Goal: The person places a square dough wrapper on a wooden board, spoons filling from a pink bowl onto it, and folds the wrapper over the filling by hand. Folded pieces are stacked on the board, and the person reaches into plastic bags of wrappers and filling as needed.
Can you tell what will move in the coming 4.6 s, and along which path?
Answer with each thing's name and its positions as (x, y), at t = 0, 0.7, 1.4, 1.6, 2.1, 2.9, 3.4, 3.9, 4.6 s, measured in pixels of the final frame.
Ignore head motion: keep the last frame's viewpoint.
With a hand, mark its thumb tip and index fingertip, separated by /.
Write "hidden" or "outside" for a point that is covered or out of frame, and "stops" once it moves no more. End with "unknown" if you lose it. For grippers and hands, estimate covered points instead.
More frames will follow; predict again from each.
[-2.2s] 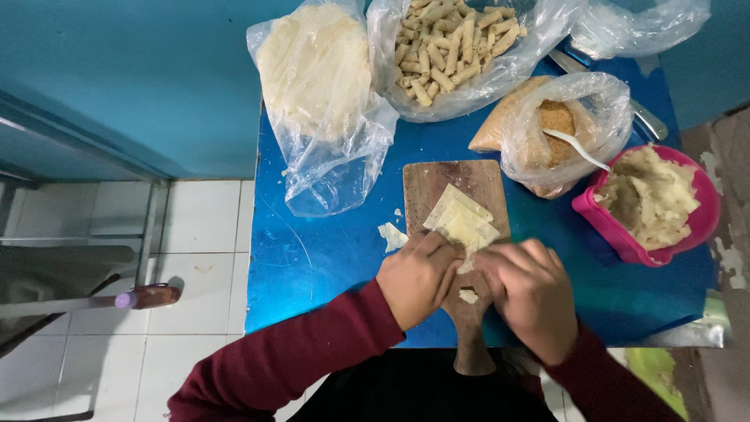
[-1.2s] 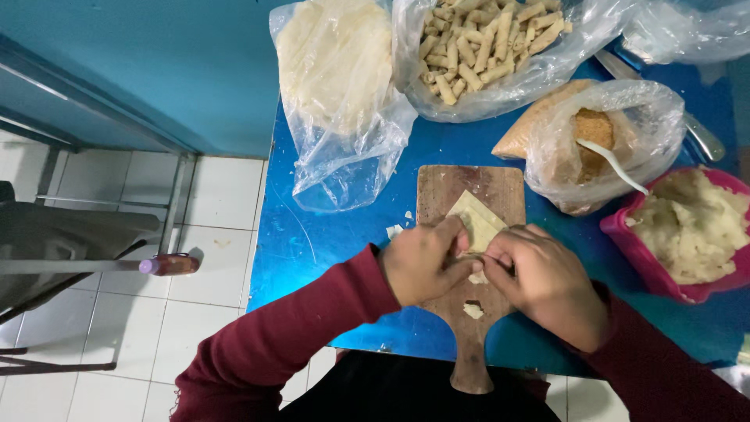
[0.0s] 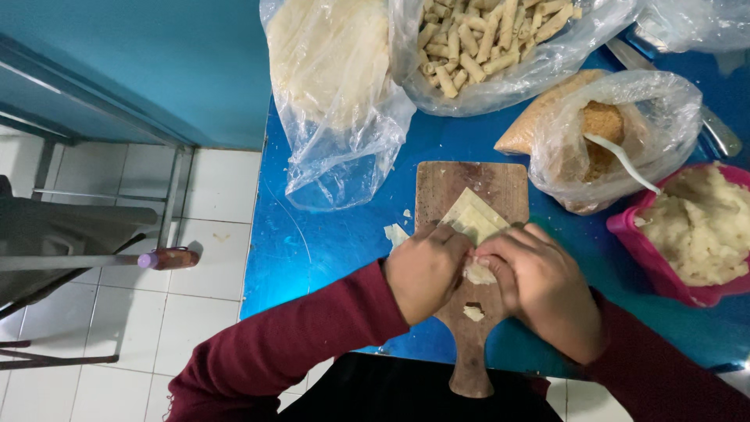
pale dough wrapper: (475, 229) (476, 227) (475, 222) (475, 221) (478, 203) hidden hidden hidden hidden
left hand: (461, 267)/(465, 251) (467, 267)/(466, 251) (466, 255)/(465, 241) (467, 248)/(465, 240) (471, 248)/(473, 212) (479, 239)/(474, 218) (416, 230)/(419, 216) (430, 246)/(430, 236) (468, 266)/(469, 244)
right hand: (483, 259)/(483, 253) (483, 259)/(485, 248) (487, 252)/(483, 240) (485, 250)/(482, 237) (488, 240)/(482, 214) (570, 161)/(581, 139) (484, 300)/(488, 292) (504, 255)/(515, 243) (492, 319)/(501, 295)

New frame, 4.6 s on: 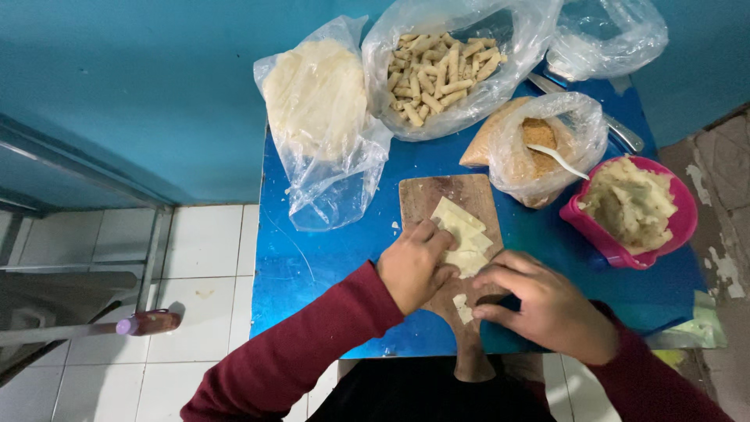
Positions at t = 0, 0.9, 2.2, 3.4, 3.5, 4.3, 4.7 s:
white plastic spoon: (557, 158) (565, 148) (499, 248) (543, 166) stops
left hand: (453, 270)/(451, 250) (447, 251)/(440, 242) (448, 252)/(447, 246) (448, 254)/(443, 245) (452, 259)/(451, 244) (452, 264)/(461, 248) (447, 268)/(459, 258)
right hand: (481, 312)/(485, 289) (583, 135)/(576, 135) (543, 239)/(526, 241) (536, 210)/(549, 183) (502, 248)/(515, 236) (477, 265)/(484, 251) (496, 269)/(484, 256)

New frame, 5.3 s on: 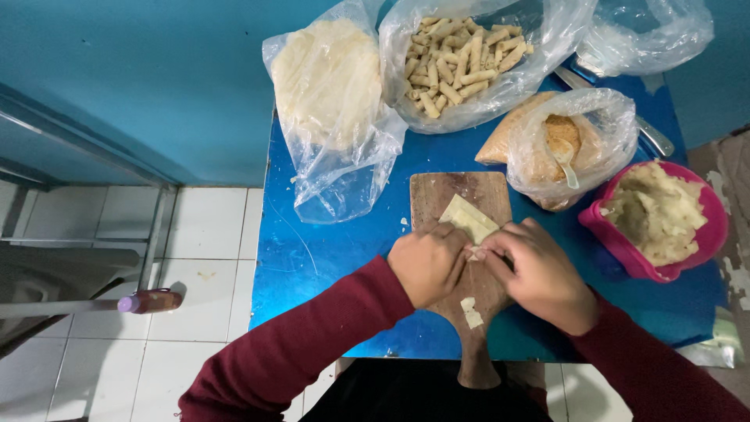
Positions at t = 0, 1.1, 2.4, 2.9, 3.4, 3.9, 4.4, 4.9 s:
pale dough wrapper: (471, 230) (465, 234) (462, 218) (471, 227) (436, 88) hidden hidden hidden
pale dough wrapper: hidden hidden hidden (472, 245) (472, 245) (460, 239) (458, 236) (466, 235)
left hand: (468, 253)/(462, 247) (460, 259)/(459, 253) (449, 252)/(451, 222) (459, 239)/(464, 204) (445, 107)/(443, 66) (423, 210)/(430, 197) (456, 247)/(456, 225) (452, 237)/(449, 224)
right hand: (480, 256)/(485, 251) (477, 260)/(478, 252) (476, 251)/(463, 224) (491, 225)/(484, 210) (465, 308)/(460, 295) (470, 245)/(472, 240) (469, 239)/(470, 231) (472, 244)/(482, 238)

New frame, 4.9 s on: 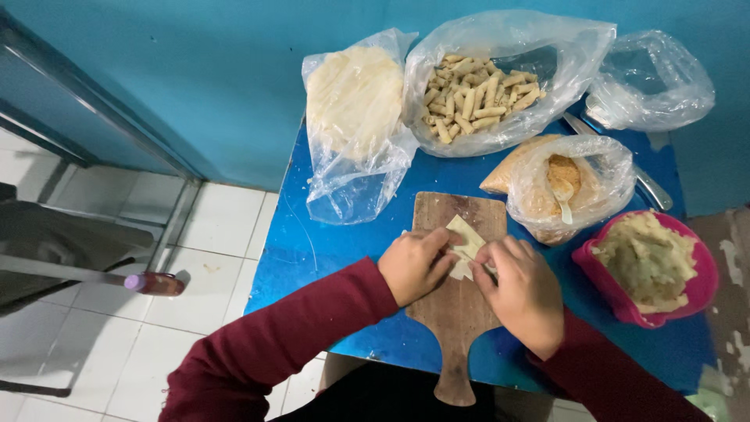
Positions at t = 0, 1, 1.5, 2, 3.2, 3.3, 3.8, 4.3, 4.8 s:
white plastic spoon: (564, 203) (579, 177) (587, 182) (579, 231) (494, 266) (491, 264) (481, 266) (591, 199) (571, 202)
left hand: (454, 256)/(454, 244) (459, 258)/(459, 250) (468, 265)/(463, 253) (459, 263)/(465, 256) (443, 265)/(436, 243) (442, 265)/(435, 247) (444, 264)/(440, 252) (450, 265)/(444, 250) (459, 269)/(466, 256)
right hand: (473, 266)/(483, 261) (591, 183)/(595, 182) (613, 184)/(611, 179) (627, 245)/(618, 238) (538, 297)/(515, 284) (537, 297)/(511, 282) (519, 309)/(498, 290) (622, 247)/(605, 229) (493, 275)/(507, 268)

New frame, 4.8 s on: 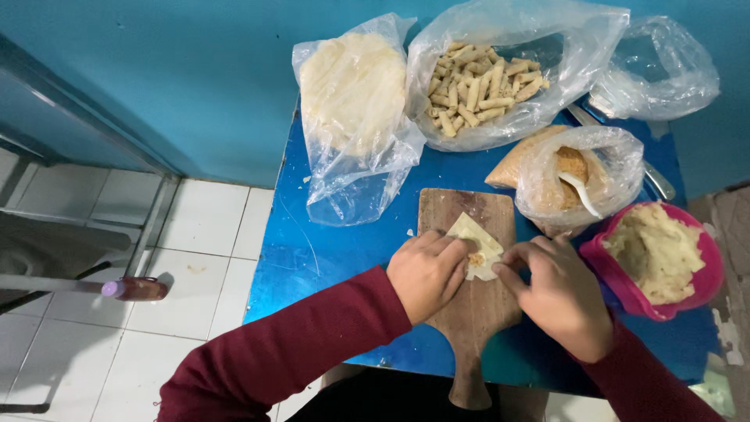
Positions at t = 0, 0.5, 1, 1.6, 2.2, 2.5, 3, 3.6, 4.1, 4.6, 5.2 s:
pale dough wrapper: (476, 246) (475, 245) (473, 247) (473, 243) (471, 239) (469, 239) (467, 237) (468, 234) (464, 232) (468, 227) (473, 216)
left hand: (463, 265)/(470, 251) (465, 269)/(472, 249) (459, 273)/(468, 260) (467, 261)/(463, 250) (463, 260)/(467, 247) (456, 271)/(466, 251) (462, 255)/(461, 249) (459, 256)/(462, 242) (459, 250)/(460, 241) (461, 244)/(462, 234) (461, 247)/(446, 230)
right hand: (497, 268)/(510, 261) (490, 273)/(501, 260) (497, 278)/(483, 265) (485, 271)/(484, 258) (480, 262)/(487, 255) (484, 276)/(478, 263) (477, 255)/(479, 251) (480, 253)/(474, 244) (473, 249)/(474, 240) (478, 245)/(477, 237) (486, 220)/(478, 207)

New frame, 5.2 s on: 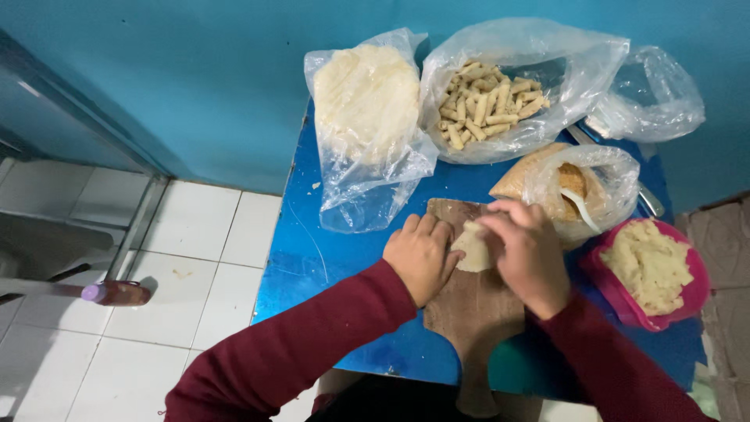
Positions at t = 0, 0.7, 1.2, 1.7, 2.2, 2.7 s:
white plastic spoon: (579, 206) (579, 206) (571, 208) (572, 201) (595, 195) (612, 199)
pale dough wrapper: (472, 253) (472, 253) (490, 258) (486, 278) (481, 273) (481, 273)
left hand: (462, 257)/(448, 240) (471, 251)/(463, 241) (477, 246)/(483, 236) (466, 265)/(479, 259) (460, 262)/(466, 250) (457, 259)/(462, 244)
right hand: (487, 232)/(480, 219) (563, 215)/(586, 188) (576, 215)/(572, 200) (574, 205)/(568, 194) (628, 183)/(611, 182) (661, 198)/(645, 195)

